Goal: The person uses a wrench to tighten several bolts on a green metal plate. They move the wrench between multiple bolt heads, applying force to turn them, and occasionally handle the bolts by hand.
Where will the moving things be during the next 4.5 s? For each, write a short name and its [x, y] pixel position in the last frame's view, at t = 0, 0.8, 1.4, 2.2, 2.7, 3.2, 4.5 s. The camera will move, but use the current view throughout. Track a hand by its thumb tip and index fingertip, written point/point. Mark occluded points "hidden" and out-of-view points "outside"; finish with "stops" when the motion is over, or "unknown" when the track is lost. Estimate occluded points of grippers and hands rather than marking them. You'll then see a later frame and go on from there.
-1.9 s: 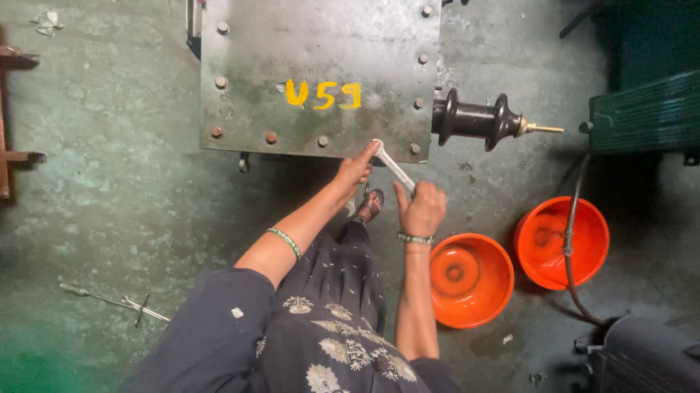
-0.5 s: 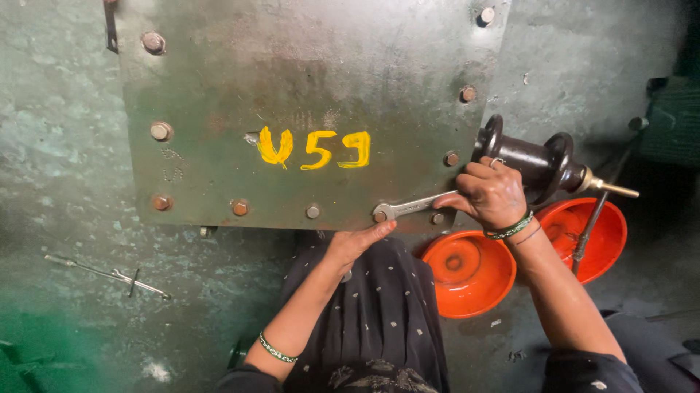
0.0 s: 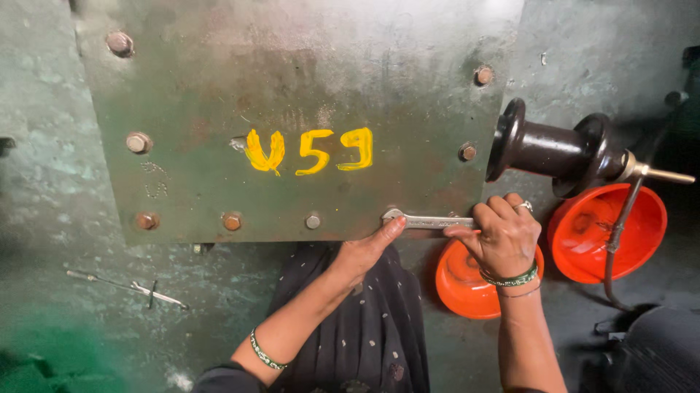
silver open-ended wrench: [437, 223] [444, 230] [465, 242] [475, 238] [467, 284] [531, 226] [474, 286]
second silver open-ended wrench: [363, 284] [386, 262] hidden hidden hidden hidden [344, 330]
left hand: [399, 222]/[398, 218] [428, 186]/[433, 183] [421, 267]/[424, 254] [436, 217]/[435, 213] [453, 246]/[455, 233] [477, 264]/[467, 238] [402, 275]/[403, 283]
right hand: [441, 229]/[481, 225] [438, 246]/[459, 275] [480, 251]/[531, 243] [451, 243]/[514, 267] [467, 295]/[485, 324] [539, 233]/[599, 219] [475, 296]/[547, 309]

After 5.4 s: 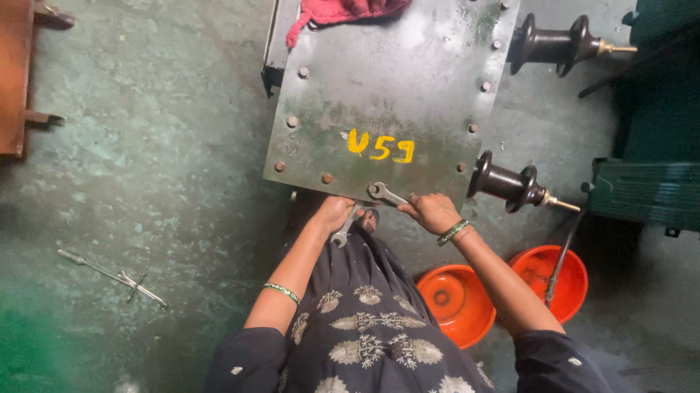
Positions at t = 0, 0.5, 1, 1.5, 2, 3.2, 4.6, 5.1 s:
silver open-ended wrench: [398, 201] [333, 164] [400, 165] [373, 132] [369, 213] [424, 178] hidden hidden
second silver open-ended wrench: [348, 224] [342, 216] [336, 207] [338, 207] [341, 214] [370, 201] hidden hidden
left hand: [356, 198]/[362, 188] [350, 180]/[362, 192] [352, 175]/[360, 179] [343, 171]/[362, 183] [358, 167]/[366, 183] [380, 155]/[379, 178] [416, 156]/[414, 164] [412, 171]/[411, 183]
right hand: [399, 206]/[414, 208] [348, 177]/[335, 180] [385, 162]/[398, 164] [367, 156]/[378, 141] [376, 192]/[366, 200] [422, 182]/[440, 190] unknown

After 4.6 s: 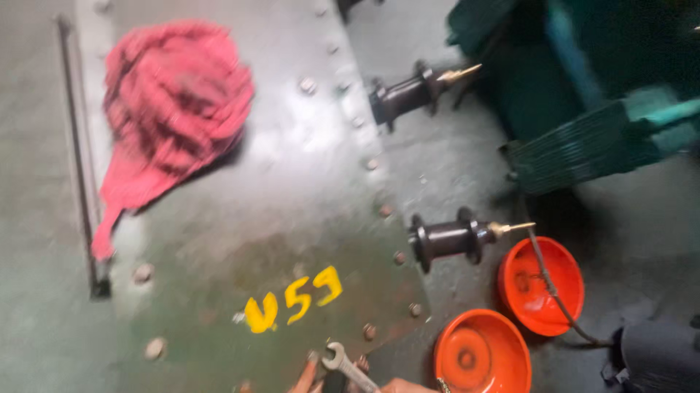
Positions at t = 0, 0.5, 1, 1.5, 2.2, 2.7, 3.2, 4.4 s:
left hand: [344, 328]/[347, 336] [347, 347]/[355, 356] [322, 385]/[339, 392] [273, 381]/[287, 388] [286, 370]/[286, 372] [296, 378]/[299, 383] [286, 387]/[286, 390] outside

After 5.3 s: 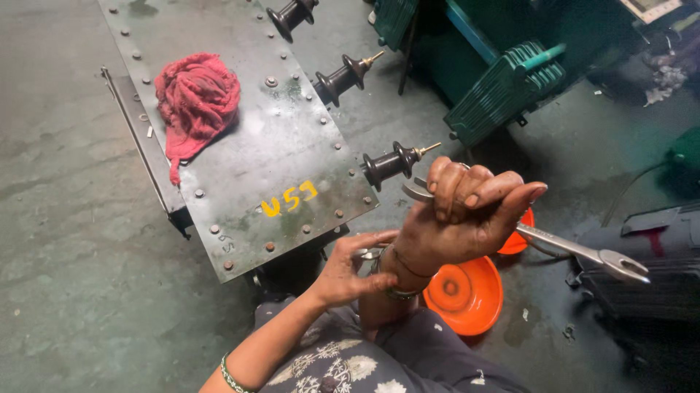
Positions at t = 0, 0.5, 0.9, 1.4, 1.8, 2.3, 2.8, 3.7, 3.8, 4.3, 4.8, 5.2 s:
silver open-ended wrench: [527, 230] [495, 196] [426, 161] [456, 104] [325, 89] [381, 103] [314, 231] [258, 228] [261, 227] [280, 278] [281, 229] [210, 257]
second silver open-ended wrench: [369, 254] [360, 262] [335, 244] [329, 214] [308, 253] [292, 285] [281, 306] [285, 300] [281, 300] [283, 291] [290, 295] [273, 307]
left hand: [398, 280]/[402, 237] [382, 280]/[389, 250] [340, 281]/[371, 244] [356, 243]/[374, 215] [300, 223]/[363, 216] [323, 266]/[368, 232] [270, 270]/[282, 272] [277, 276]/[285, 273] [275, 281]/[281, 277] [264, 267]/[269, 266] [279, 276]/[277, 276] [251, 290]/[254, 285]
right hand: [547, 203]/[478, 208] [534, 167]/[494, 203] [461, 116]/[444, 170] [447, 60]/[397, 69] [327, 36]/[328, 82] [371, 68]/[335, 98] [318, 233]/[322, 229] [261, 225]/[266, 224] [262, 224]/[267, 221] [272, 267]/[278, 272] [269, 241]/[281, 234] [208, 268]/[213, 261]

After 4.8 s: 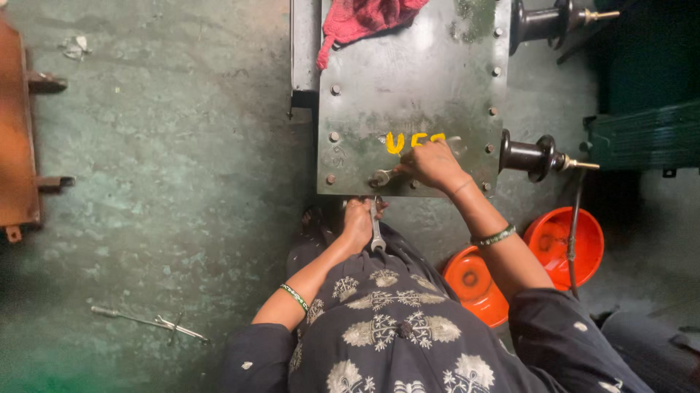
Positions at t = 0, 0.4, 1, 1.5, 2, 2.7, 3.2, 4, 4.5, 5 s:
silver open-ended wrench: [413, 163] [329, 158] [372, 150] [385, 218] [392, 149] [442, 183] [407, 177] [418, 176] [406, 173] [406, 186]
second silver open-ended wrench: [375, 224] [357, 227] [368, 227] [374, 227] [380, 227] [399, 210] [377, 208] [372, 219] [368, 209] [365, 225]
left hand: [372, 202]/[370, 200] [342, 203]/[347, 199] [354, 189]/[369, 194] [367, 175]/[383, 200] [366, 181]/[382, 185] [393, 164]/[409, 170] [359, 160]/[376, 165] [376, 173]/[378, 177] [367, 158]/[367, 168] [349, 176]/[363, 184]
right hand: [397, 170]/[409, 168] [324, 167]/[331, 163] [364, 162]/[368, 161] [380, 195]/[387, 195] [386, 172]/[388, 163] [414, 181]/[430, 183] [399, 173]/[410, 177] [388, 177]/[401, 177] [393, 181]/[414, 180] [411, 187]/[428, 192]

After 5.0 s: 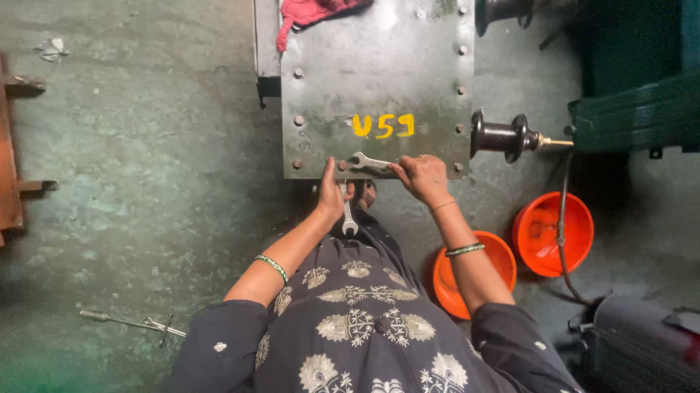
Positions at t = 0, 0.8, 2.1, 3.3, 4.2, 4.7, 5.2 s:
silver open-ended wrench: [385, 166] [374, 167] [385, 141] [397, 148] [407, 133] [404, 153] [404, 127]
second silver open-ended wrench: [348, 209] [349, 217] [365, 211] [367, 216] [387, 196] stops
left hand: [330, 160]/[344, 168] [340, 164]/[345, 170] [345, 162]/[356, 166] [367, 165]/[371, 167] [379, 130]/[379, 148] [377, 141]/[379, 151] [373, 155]/[377, 164]
right hand: [390, 167]/[407, 172] [375, 172]/[394, 165] [393, 147]/[399, 131] [406, 146]/[415, 128] [422, 121]/[438, 131] [423, 148]/[438, 160] [410, 115]/[425, 106]

